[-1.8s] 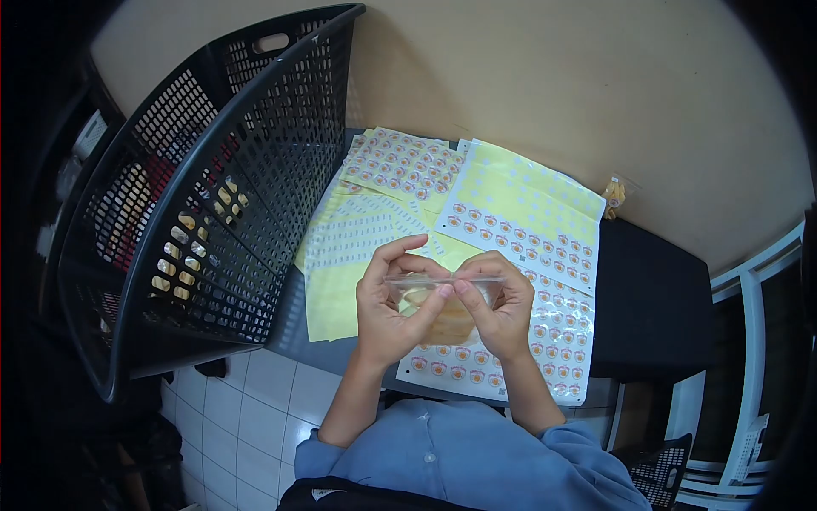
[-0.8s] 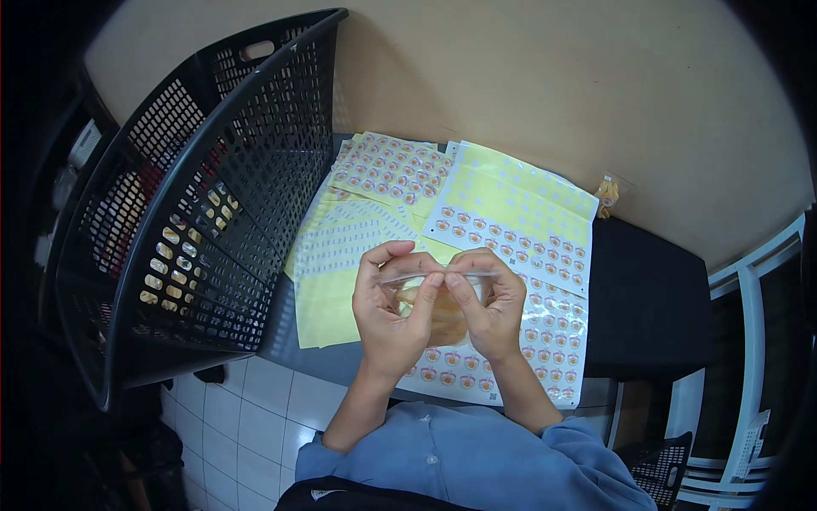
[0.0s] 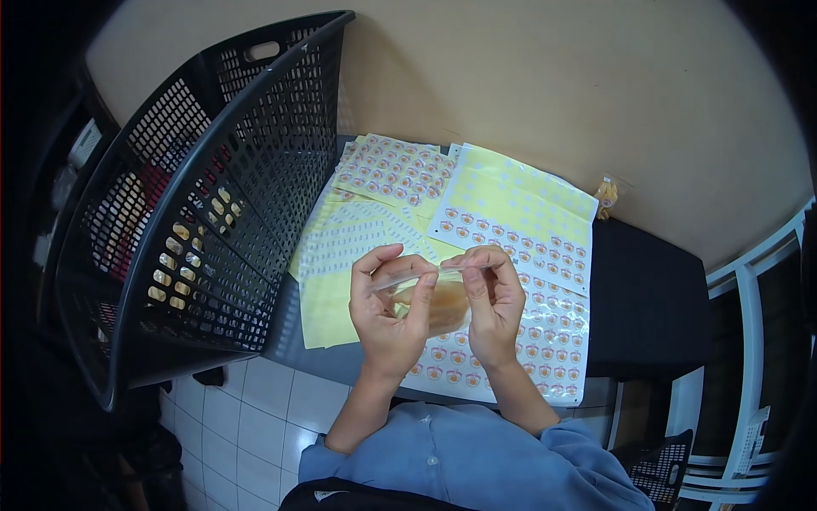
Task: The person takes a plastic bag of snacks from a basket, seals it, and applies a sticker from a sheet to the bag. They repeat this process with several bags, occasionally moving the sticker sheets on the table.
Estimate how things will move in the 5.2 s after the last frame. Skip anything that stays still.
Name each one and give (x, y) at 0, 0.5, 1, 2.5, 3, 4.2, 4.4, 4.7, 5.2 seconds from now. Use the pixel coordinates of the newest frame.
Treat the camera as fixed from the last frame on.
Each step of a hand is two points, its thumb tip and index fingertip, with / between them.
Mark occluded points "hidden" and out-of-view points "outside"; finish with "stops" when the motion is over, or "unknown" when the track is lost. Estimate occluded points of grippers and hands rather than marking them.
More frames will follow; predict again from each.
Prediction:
clear bag of yellow snacks: (437, 299) (440, 297) (441, 294) (408, 295) (395, 308) (324, 311) (325, 312) stops
left hand: (430, 278)/(395, 246) (433, 276)/(396, 243) (437, 276)/(404, 242) (405, 282)/(400, 277) (377, 288)/(376, 289) (308, 288)/(337, 272) stops
right hand: (465, 270)/(466, 268) (479, 266)/(468, 264) (471, 269)/(470, 264) (421, 280)/(424, 279) (411, 289)/(422, 291) (434, 193)/(436, 192) (433, 195)/(435, 194) stops

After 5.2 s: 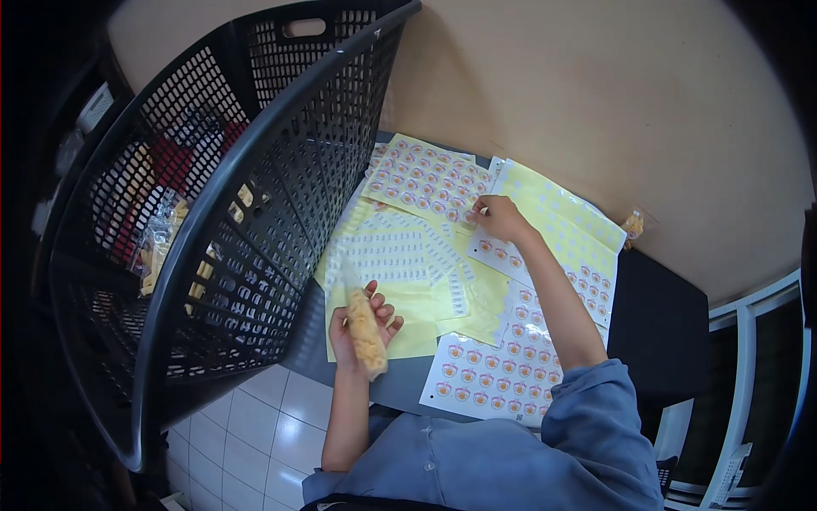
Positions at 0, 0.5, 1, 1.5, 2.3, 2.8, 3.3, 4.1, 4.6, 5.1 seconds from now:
clear bag of yellow snacks: (365, 327) (412, 308) (419, 322) (413, 317) (366, 371) (331, 379) (329, 377) (389, 323) (448, 313) (469, 319)
round logo sticker: (474, 215) (438, 290) (430, 321) (424, 325) (358, 380) hidden hidden (395, 335) (435, 339) (480, 341)
small white label sticker: hidden hidden hidden hidden hidden hidden hidden (403, 292) (454, 309) (472, 311)
left hand: (345, 303)/(376, 283) (391, 285)/(390, 264) (401, 296)/(407, 279) (433, 330)/(407, 284) (350, 374)/(345, 340) (306, 393)/(318, 345) (301, 390)/(315, 338) (384, 334)/(357, 297) (468, 337)/(445, 291) (487, 350)/(471, 304)
right hand: (471, 217)/(476, 216) (449, 278)/(451, 273) (440, 315)/(442, 307) (439, 322)/(439, 287) (406, 372)/(407, 290) (330, 303)/(332, 276) (331, 298)/(330, 283) (406, 297)/(408, 290) (464, 311)/(466, 306) (478, 319)/(494, 309)

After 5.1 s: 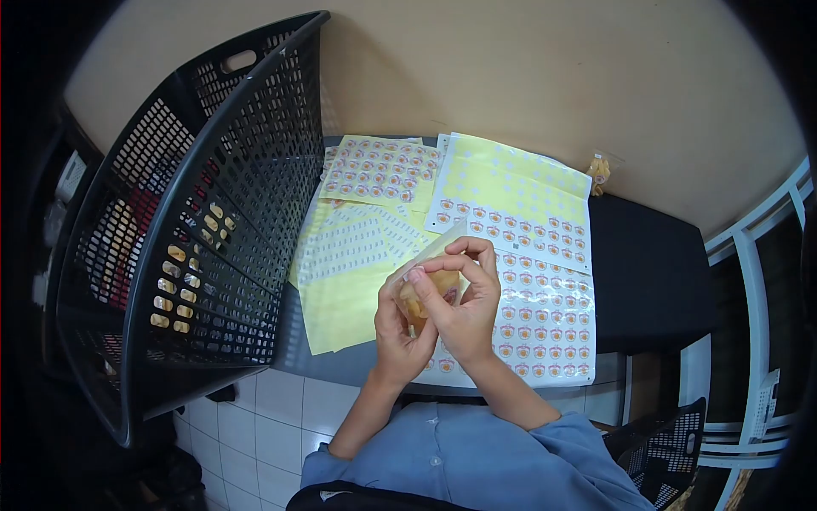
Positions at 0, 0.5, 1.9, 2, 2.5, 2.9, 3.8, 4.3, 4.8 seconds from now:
clear bag of yellow snacks: (428, 286) (455, 280) (602, 184) stops
clear bag of yellow snacks: hidden hidden hidden hidden hidden (217, 225) (217, 225) (218, 224) (179, 200)
round logo sticker: (430, 301) (476, 293) (603, 193) (600, 191) (599, 189) hidden hidden hidden hidden
small white label sticker: (411, 272) (436, 267) (602, 166) (597, 164) (595, 161) hidden hidden hidden hidden
left hand: (439, 310)/(409, 266) (460, 308)/(433, 258) (343, 347)/(318, 334) (346, 350)/(320, 337) (348, 349)/(328, 339) (345, 358)/(313, 360) (191, 434)/(171, 442) (184, 440)/(179, 442) (178, 429)/(169, 428)
right hand: (416, 278)/(430, 265) (452, 269)/(481, 243) (601, 197)/(606, 193) (599, 194)/(604, 189) (597, 200)/(610, 193) (648, 169)/(662, 163) (115, 206)/(109, 191) (194, 241)/(205, 195) (168, 226)/(168, 164)

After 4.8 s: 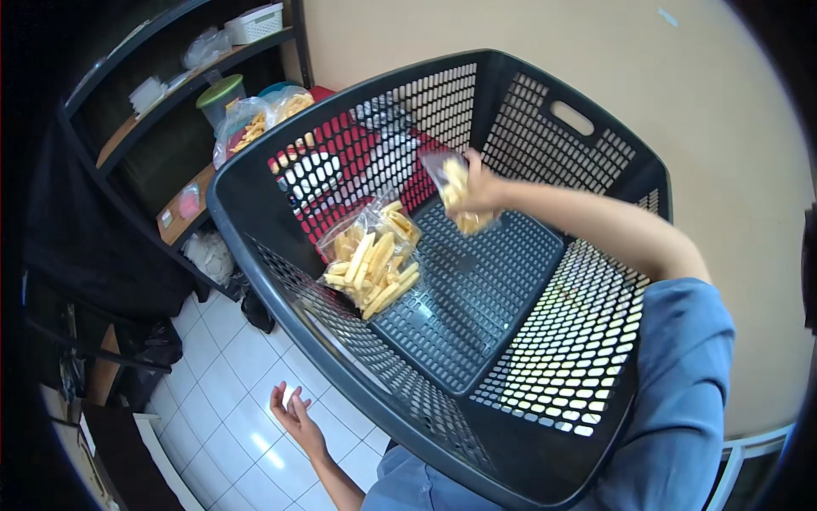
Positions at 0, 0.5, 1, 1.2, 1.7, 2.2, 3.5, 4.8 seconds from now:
clear bag of yellow snacks: (460, 192) (744, 235) (624, 390) (621, 410) (617, 422) (612, 421) (616, 415) (613, 413)
left hand: (294, 398)/(275, 387) (332, 431)/(304, 434) (627, 432)/(611, 388) (638, 410)/(636, 391) (636, 416)/(637, 401) (632, 413)/(632, 391) (625, 405)/(623, 375) (625, 411)/(630, 374)
right hand: (448, 214)/(475, 150) (737, 266)/(757, 190) (619, 417)/(656, 390) (615, 433)/(649, 411) (643, 415)/(642, 412) (641, 410)/(639, 407) (644, 409)/(643, 407) (637, 410)/(637, 410)

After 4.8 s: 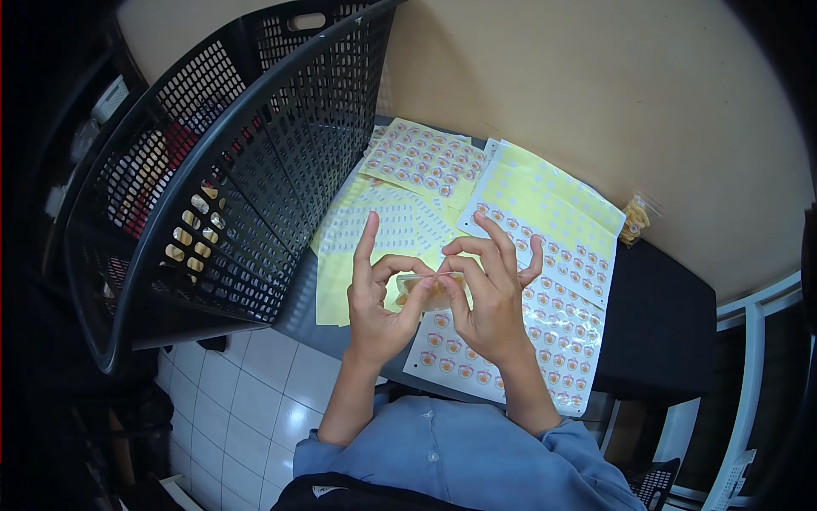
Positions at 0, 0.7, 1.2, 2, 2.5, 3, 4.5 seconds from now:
clear bag of yellow snacks: (430, 293) (416, 298) (390, 306) (351, 303) (361, 283) (362, 280) (400, 262)
small white label sticker: hidden hidden hidden hidden hidden (411, 236) (380, 264)
left hand: (428, 282)/(372, 215) (393, 283)/(341, 232) (355, 288)/(300, 243) (334, 305)/(362, 283) (342, 280)/(369, 270) (342, 278)/(368, 269) (410, 280)/(389, 248)
right hand: (448, 275)/(447, 275) (447, 279)/(452, 280) (446, 277)/(454, 280) (413, 254)/(413, 227) (408, 251)/(409, 225) (412, 244)/(410, 231) (393, 266)/(396, 264)

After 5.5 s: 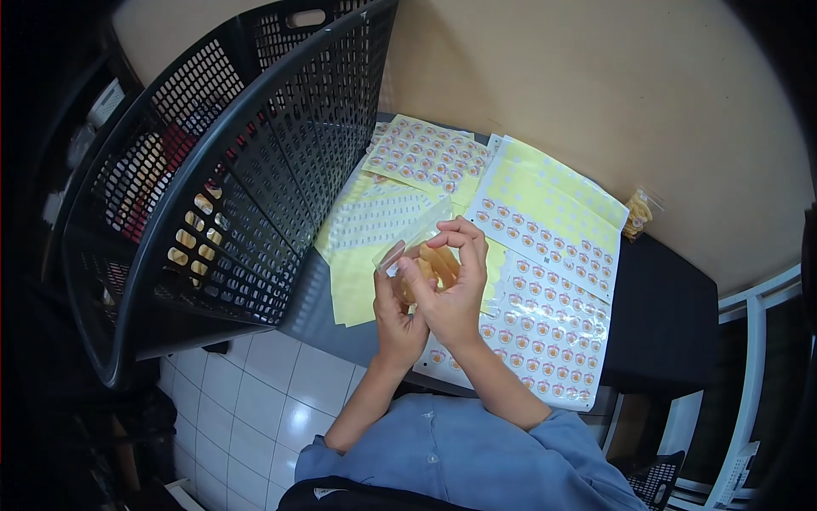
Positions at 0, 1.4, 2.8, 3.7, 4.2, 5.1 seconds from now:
clear bag of yellow snacks: (426, 259) (410, 188) (457, 182) (456, 275) (458, 283) (456, 233)
round logo sticker: hidden hidden (516, 164) (473, 260) (470, 256) (469, 242)
small white label sticker: (393, 270) hidden hidden hidden hidden (430, 194)
left hand: (429, 282)/(401, 244) (407, 162)/(438, 176) (436, 164)/(439, 162) (456, 232)/(462, 233) (470, 252)/(458, 232) (443, 238)/(443, 213)
right hand: (402, 266)/(432, 247) (455, 182)/(454, 181) (515, 166)/(517, 167) (481, 238)/(453, 208) (473, 243)/(454, 206) (483, 244)/(488, 249)

